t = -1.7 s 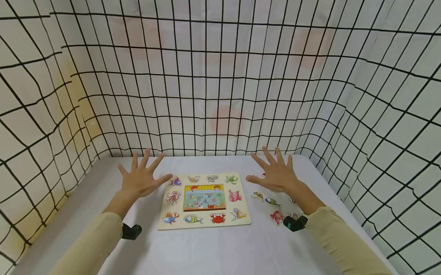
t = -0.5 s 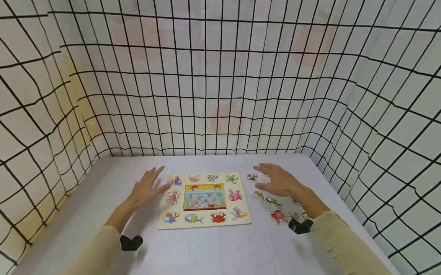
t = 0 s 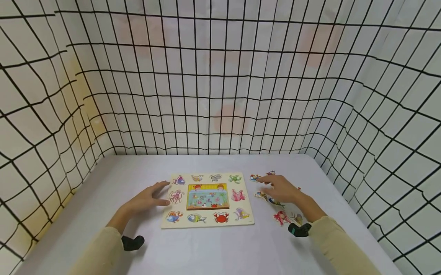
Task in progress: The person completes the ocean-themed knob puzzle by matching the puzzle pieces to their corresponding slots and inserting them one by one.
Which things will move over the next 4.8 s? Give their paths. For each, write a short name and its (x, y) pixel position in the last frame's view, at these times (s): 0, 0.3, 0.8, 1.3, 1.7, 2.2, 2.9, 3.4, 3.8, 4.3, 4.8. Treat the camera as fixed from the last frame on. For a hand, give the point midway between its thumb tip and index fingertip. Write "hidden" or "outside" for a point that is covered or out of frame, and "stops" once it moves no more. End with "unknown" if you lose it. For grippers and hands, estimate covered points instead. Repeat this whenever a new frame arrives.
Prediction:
yellow and gray sea creature puzzle piece: (262, 196) (262, 196) (261, 196) (258, 191) (250, 188) (243, 186) (225, 179) (209, 176) (200, 178) (197, 178) (196, 178)
right hand: (262, 185) (265, 191) (263, 194) (260, 189) (252, 186) (246, 186) (227, 180) (211, 177) (204, 178) (201, 179) (199, 180)

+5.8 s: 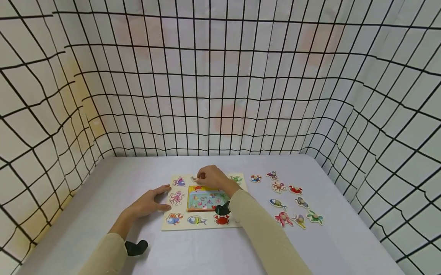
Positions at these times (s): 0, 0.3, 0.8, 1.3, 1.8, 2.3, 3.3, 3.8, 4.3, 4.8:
right hand: (200, 180) (200, 178) (202, 177) (204, 177) (210, 177) (214, 177) (228, 176) (238, 173) (249, 172) (254, 173)

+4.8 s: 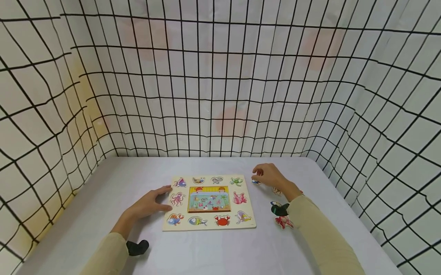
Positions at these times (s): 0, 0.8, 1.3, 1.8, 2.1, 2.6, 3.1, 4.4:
blue and orange hermit crab puzzle piece: (256, 181) (255, 180) (255, 180) (253, 179) (250, 178) (246, 178) (242, 178) (222, 184)
right hand: (255, 175) (257, 180) (257, 179) (255, 177) (252, 177) (248, 178) (244, 178) (225, 183)

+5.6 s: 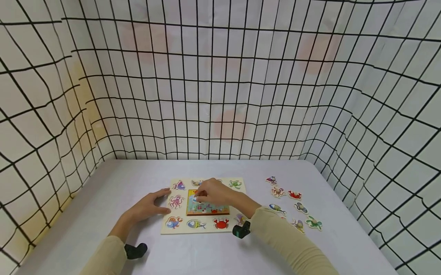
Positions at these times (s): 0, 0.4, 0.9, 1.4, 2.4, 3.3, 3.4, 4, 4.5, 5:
blue and orange hermit crab puzzle piece: (196, 199) (187, 207) (175, 219) (171, 223) stops
right hand: (199, 199) (191, 207) (180, 219) (176, 222) (174, 224) (185, 212) (186, 211) (199, 205) (215, 202) (233, 199)

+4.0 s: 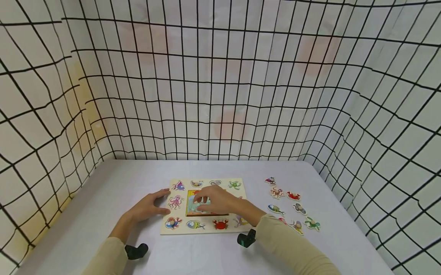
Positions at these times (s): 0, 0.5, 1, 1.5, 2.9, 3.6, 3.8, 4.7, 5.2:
blue and yellow striped fish puzzle piece: (276, 209) (276, 209) hidden hidden (274, 208) (271, 205) (268, 204) (251, 202) (238, 204)
right hand: (199, 205) (215, 203) (233, 199) (252, 198) (277, 207) (273, 205) (271, 204) (254, 202) (241, 204)

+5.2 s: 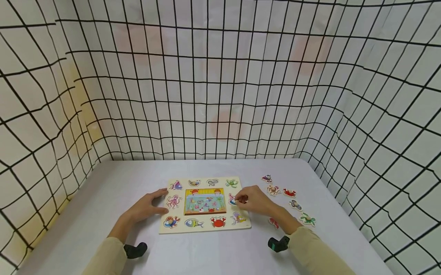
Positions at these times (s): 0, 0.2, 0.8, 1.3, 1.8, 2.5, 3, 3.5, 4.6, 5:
blue and yellow striped fish puzzle piece: (235, 202) (232, 203) (212, 209) (204, 213) (193, 220) (189, 224) (190, 223) (189, 223) (194, 222) (194, 222)
right hand: (238, 202) (235, 203) (216, 209) (208, 213) (198, 219) (194, 223) (195, 223) (194, 223) (220, 212) (238, 208)

